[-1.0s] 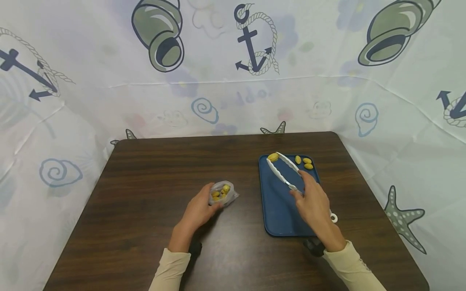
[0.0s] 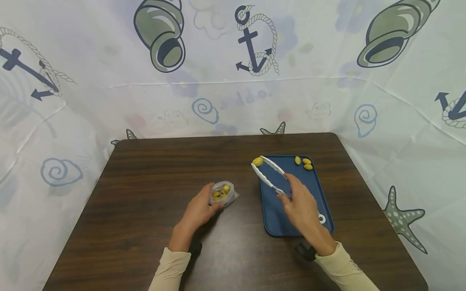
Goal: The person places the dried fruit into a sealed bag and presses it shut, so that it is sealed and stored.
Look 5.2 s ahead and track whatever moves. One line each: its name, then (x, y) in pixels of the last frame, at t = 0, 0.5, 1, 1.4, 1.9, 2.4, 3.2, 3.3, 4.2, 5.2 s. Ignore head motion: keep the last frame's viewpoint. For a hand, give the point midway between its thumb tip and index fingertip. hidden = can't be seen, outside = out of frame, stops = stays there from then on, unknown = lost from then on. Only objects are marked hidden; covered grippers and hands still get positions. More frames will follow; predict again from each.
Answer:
white tongs: (281, 186) (274, 185) (268, 186) (264, 188) (260, 190) (256, 192) (249, 199) (250, 198) (276, 186) (296, 181)
yellow dried fruit: (258, 162) (250, 162) (244, 165) (239, 168) (233, 173) (229, 176) (221, 191) stops
right hand: (274, 184) (267, 185) (262, 186) (258, 189) (254, 191) (249, 194) (242, 201) (243, 200) (269, 188) (290, 181)

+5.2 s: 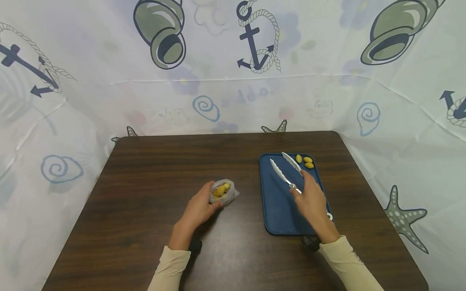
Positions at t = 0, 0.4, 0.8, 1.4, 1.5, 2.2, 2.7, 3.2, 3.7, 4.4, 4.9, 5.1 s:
white tongs: (296, 180) (301, 180) (305, 178) (310, 176) (310, 176) (309, 177) (307, 178) (309, 176) (307, 174) (297, 176) (290, 178) (288, 179)
yellow dried fruit: (299, 158) (299, 158) (299, 158) (299, 158) (299, 158) (298, 159) (295, 160) (294, 154) (290, 151) (277, 153) (269, 156) (266, 157)
right hand: (291, 180) (294, 179) (299, 177) (304, 175) (304, 175) (303, 176) (300, 176) (302, 174) (298, 173) (288, 177) (280, 179) (278, 180)

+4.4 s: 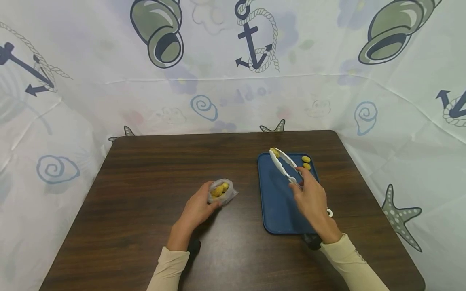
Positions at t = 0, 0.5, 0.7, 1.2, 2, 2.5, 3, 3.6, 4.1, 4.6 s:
white tongs: (296, 175) (288, 178) (286, 179) (283, 180) (270, 182) (263, 185) (256, 190) (250, 193) (251, 190) (264, 186)
yellow dried fruit: (276, 153) (267, 156) (264, 157) (260, 158) (246, 163) (236, 168) (227, 175) (222, 181) (224, 189) (224, 189)
right hand: (286, 176) (279, 178) (277, 179) (272, 181) (262, 184) (254, 187) (247, 192) (242, 196) (245, 193) (257, 188)

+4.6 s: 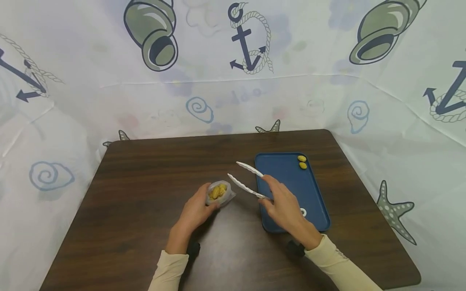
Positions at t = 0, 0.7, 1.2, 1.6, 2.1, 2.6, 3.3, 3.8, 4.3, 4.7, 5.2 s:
white tongs: (261, 186) (276, 182) (281, 182) (289, 180) (295, 180) (299, 180) (304, 180) (307, 180) (311, 181) (313, 182) (316, 181)
right hand: (254, 188) (268, 184) (273, 184) (281, 181) (287, 181) (291, 180) (296, 180) (300, 180) (303, 181) (306, 181) (309, 181)

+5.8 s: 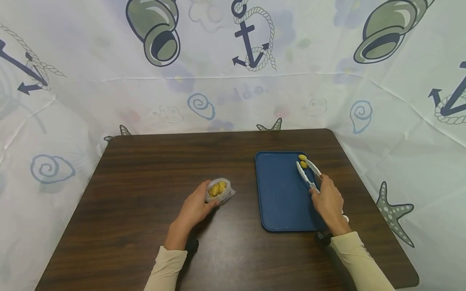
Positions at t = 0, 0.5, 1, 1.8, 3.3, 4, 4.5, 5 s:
white tongs: (317, 182) (317, 183) (319, 180) (316, 176) (299, 175) (293, 178) (287, 180) (280, 182)
yellow dried fruit: (304, 164) (302, 164) (304, 159) (300, 151) (279, 152) (269, 156) (263, 159) (255, 163)
right hand: (311, 182) (311, 182) (313, 178) (309, 173) (290, 176) (284, 178) (278, 180) (271, 183)

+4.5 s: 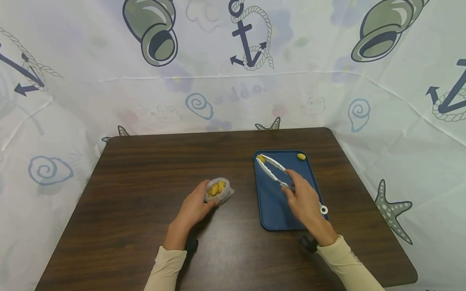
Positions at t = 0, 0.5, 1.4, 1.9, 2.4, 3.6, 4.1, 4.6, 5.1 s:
white tongs: (286, 179) (278, 181) (263, 187) (256, 191) (248, 195) (274, 181) (282, 178) (289, 176) (295, 175)
yellow dried fruit: (261, 158) (254, 163) (238, 171) (229, 177) (220, 182) (216, 188) stops
right hand: (277, 180) (270, 182) (256, 189) (247, 193) (240, 196) (266, 182) (275, 179) (282, 177) (288, 176)

